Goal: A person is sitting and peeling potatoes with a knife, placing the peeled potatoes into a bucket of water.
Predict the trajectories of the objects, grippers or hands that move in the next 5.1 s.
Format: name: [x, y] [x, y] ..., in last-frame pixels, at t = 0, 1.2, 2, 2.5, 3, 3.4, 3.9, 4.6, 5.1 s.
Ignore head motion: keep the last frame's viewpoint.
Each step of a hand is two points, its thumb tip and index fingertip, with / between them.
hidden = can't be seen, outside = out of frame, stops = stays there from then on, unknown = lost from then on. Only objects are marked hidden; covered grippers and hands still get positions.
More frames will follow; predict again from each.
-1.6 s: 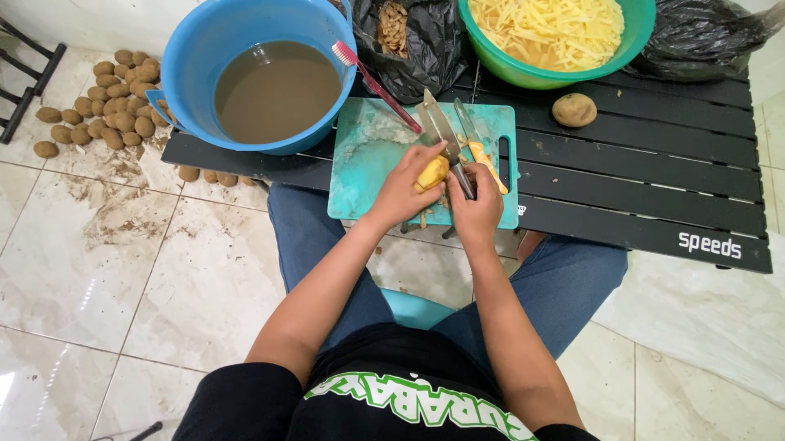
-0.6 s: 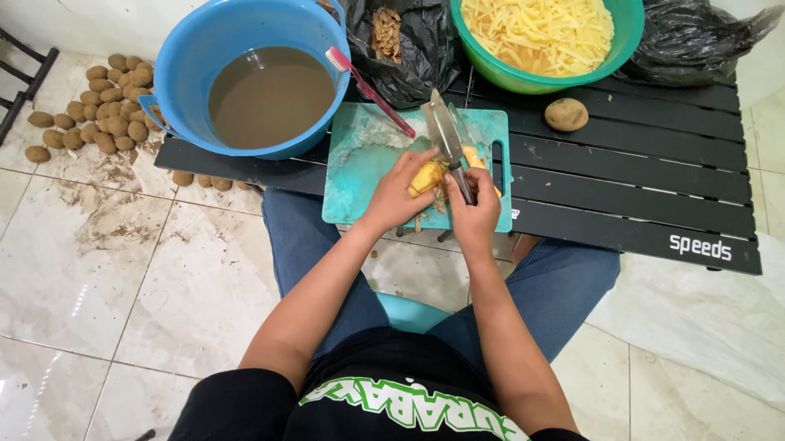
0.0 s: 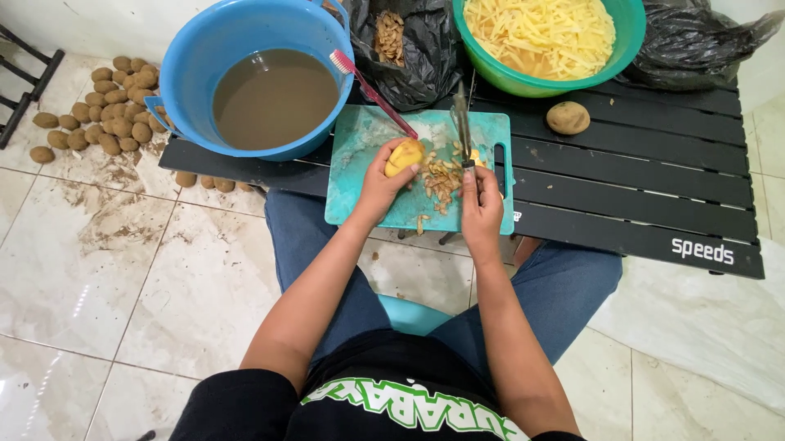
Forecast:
peeled yellow potato: [404, 157] [414, 162] [426, 167] [405, 165] [403, 164] [405, 165] [416, 169] [405, 168] [405, 168]
large steel knife with dark handle: [465, 137] [428, 169] [454, 148] [426, 172] [423, 174] [425, 173] [453, 149] [428, 174] [431, 172]
left hand: [416, 167]/[406, 137] [422, 177]/[418, 165] [437, 184]/[429, 146] [419, 180]/[398, 136] [419, 185]/[403, 137] [421, 182]/[407, 139] [431, 185]/[418, 145] [423, 184]/[406, 140] [425, 182]/[408, 142]
right hand: [471, 173]/[462, 176] [435, 189]/[445, 191] [460, 174]/[463, 186] [435, 190]/[445, 193] [431, 192]/[443, 196] [433, 190]/[445, 196] [461, 174]/[462, 188] [438, 193]/[451, 198] [440, 190]/[452, 198]

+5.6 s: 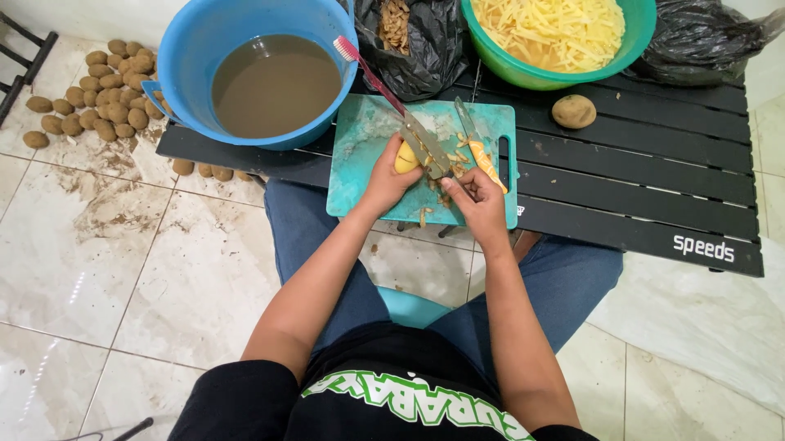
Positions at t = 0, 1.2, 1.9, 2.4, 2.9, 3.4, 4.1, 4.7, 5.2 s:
peeled yellow potato: [407, 156] [407, 157] [411, 153] [409, 152] [412, 154] [424, 158] [404, 150] [420, 155] [409, 148]
large steel knife with dark handle: [435, 160] [436, 159] [452, 146] [437, 157] [440, 154] [447, 152] [436, 159] [454, 141] [439, 154]
left hand: [427, 171]/[417, 132] [430, 172]/[418, 137] [435, 167]/[420, 130] [423, 161]/[405, 128] [428, 165]/[407, 130] [436, 176]/[424, 136] [414, 150]/[407, 130] [425, 164]/[419, 131] [413, 151]/[408, 128]
right hand: [446, 180]/[457, 191] [443, 182]/[459, 194] [462, 170]/[466, 187] [445, 178]/[458, 192] [447, 178]/[459, 192] [454, 172]/[464, 190] [445, 179]/[458, 193] [465, 165]/[468, 183] [451, 178]/[462, 189]

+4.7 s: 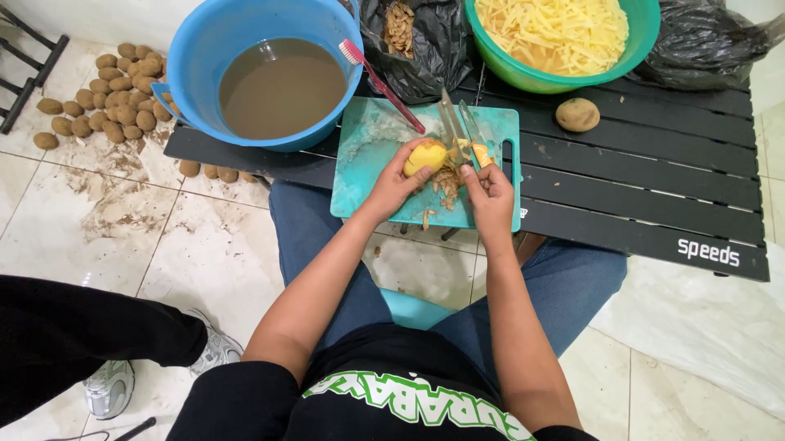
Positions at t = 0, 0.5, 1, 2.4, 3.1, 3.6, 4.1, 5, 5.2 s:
peeled yellow potato: [424, 158] [413, 151] [411, 151] [410, 149] [408, 150] [411, 153] [408, 162] [406, 159] [416, 163]
large steel knife with dark handle: [457, 145] [443, 157] [444, 158] [445, 151] [471, 145] [455, 150] [437, 171] [437, 173] [441, 163]
left hand: [429, 167]/[424, 135] [417, 154]/[413, 131] [422, 157]/[410, 130] [420, 156]/[407, 130] [427, 167]/[396, 136] [421, 171]/[413, 129] [418, 180]/[408, 135] [415, 173]/[405, 131] [421, 182]/[417, 143]
right hand: [469, 168]/[472, 186] [455, 181]/[466, 191] [449, 181]/[465, 195] [452, 179]/[464, 192] [481, 171]/[468, 188] [469, 174]/[464, 188] [444, 191]/[456, 198] [441, 192]/[456, 201] [447, 184]/[457, 197]

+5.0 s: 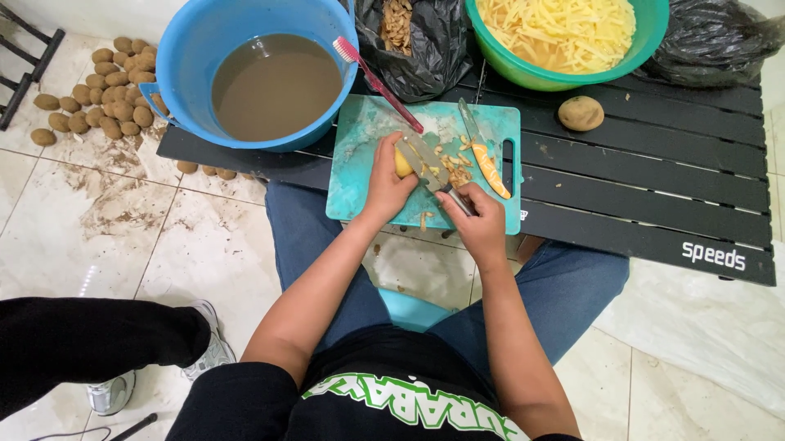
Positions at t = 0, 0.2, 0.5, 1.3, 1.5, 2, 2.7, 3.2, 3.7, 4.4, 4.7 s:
peeled yellow potato: [404, 160] [414, 164] [412, 164] [416, 169] [418, 170] [409, 170] [421, 168] [417, 158] [405, 157] [401, 166] [400, 169]
large steel knife with dark handle: [435, 175] [440, 165] [446, 173] [444, 175] [447, 177] [439, 183] [469, 149] [464, 139] [438, 163] [434, 174] [434, 173]
left hand: [413, 175]/[402, 132] [419, 184]/[415, 144] [418, 182]/[413, 139] [421, 185]/[420, 148] [423, 188]/[422, 154] [419, 184]/[416, 149] [425, 191]/[425, 150] [413, 165]/[411, 132] [426, 172]/[405, 140] [416, 175]/[405, 145] [412, 174]/[405, 149]
right hand: [440, 195]/[455, 204] [446, 187]/[456, 201] [454, 196]/[466, 204] [452, 196]/[464, 207] [457, 197]/[468, 206] [445, 203]/[463, 213] [475, 178]/[478, 198] [461, 171]/[465, 186] [454, 184]/[460, 191] [445, 192]/[455, 193] [445, 190]/[454, 195]

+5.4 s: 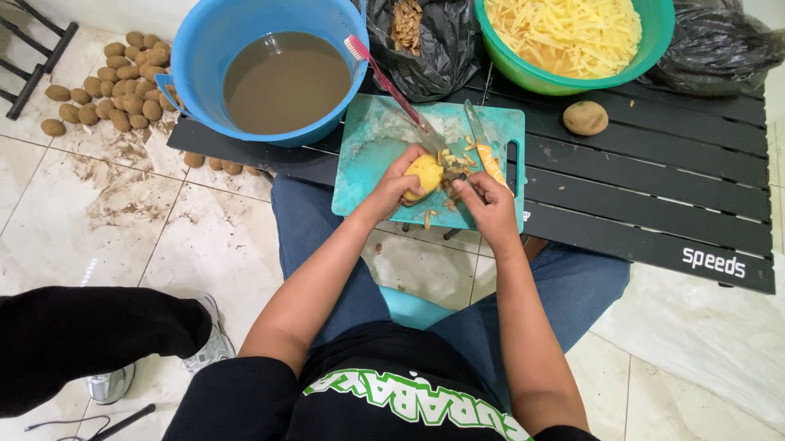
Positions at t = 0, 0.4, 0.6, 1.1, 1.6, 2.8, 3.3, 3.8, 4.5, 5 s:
peeled yellow potato: [422, 175] [421, 169] [411, 164] [408, 166] [407, 167] [409, 165] [410, 163] [419, 164] [409, 162] [413, 166]
large steel knife with dark handle: [444, 159] [457, 153] [442, 170] [439, 171] [440, 170] [439, 171] [439, 173] [448, 162] [440, 172] [443, 175]
left hand: [422, 184]/[432, 156] [424, 185]/[433, 146] [415, 170]/[417, 134] [410, 169]/[408, 141] [410, 170]/[410, 145] [428, 176]/[412, 135] [429, 178]/[413, 140] [441, 179]/[421, 147] [420, 179]/[407, 142] [426, 183]/[413, 150]
right hand: [457, 181]/[463, 193] [468, 179]/[471, 191] [451, 191]/[461, 196] [450, 192]/[460, 198] [448, 192]/[459, 200] [448, 194]/[462, 201] [447, 192]/[465, 202] [455, 185]/[467, 197] [450, 195]/[465, 205] [449, 194]/[464, 205]

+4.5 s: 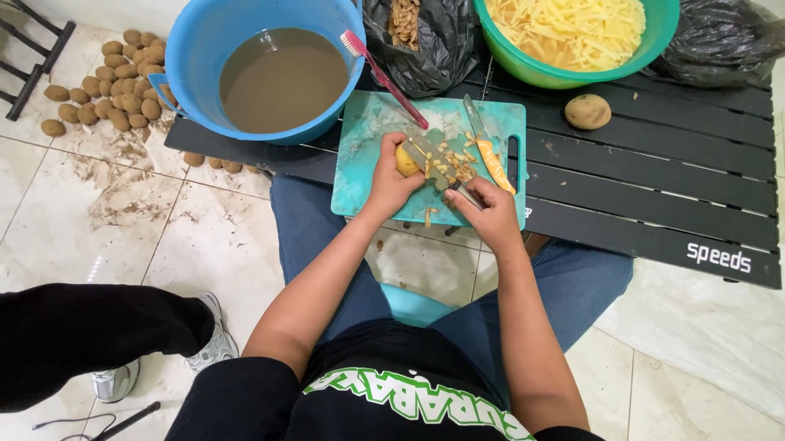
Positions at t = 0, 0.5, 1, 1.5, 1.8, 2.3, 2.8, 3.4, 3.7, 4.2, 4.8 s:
peeled yellow potato: [407, 159] [411, 163] [419, 167] [415, 156] [431, 173] [442, 183] [440, 181] [443, 182] [445, 182] [448, 188] [452, 192]
large steel knife with dark handle: [439, 169] [442, 172] [445, 168] [465, 143] [465, 151] [470, 151] [470, 149] [459, 156] [460, 156] [467, 149] [468, 148]
left hand: [419, 176]/[406, 139] [425, 180]/[412, 147] [430, 186]/[425, 145] [431, 172]/[412, 138] [437, 191]/[442, 142] [439, 202]/[456, 161] [438, 200]/[453, 160] [437, 194]/[455, 158] [436, 196]/[456, 159] [440, 201]/[465, 167] [444, 207]/[465, 180]
right hand: [449, 192]/[465, 202] [448, 192]/[464, 202] [450, 186]/[463, 199] [471, 174]/[474, 186] [473, 187]/[488, 183] [480, 186]/[494, 184] [478, 185]/[492, 185] [468, 188]/[483, 187] [470, 187]/[483, 187] [474, 184]/[490, 183] [475, 184]/[490, 184]

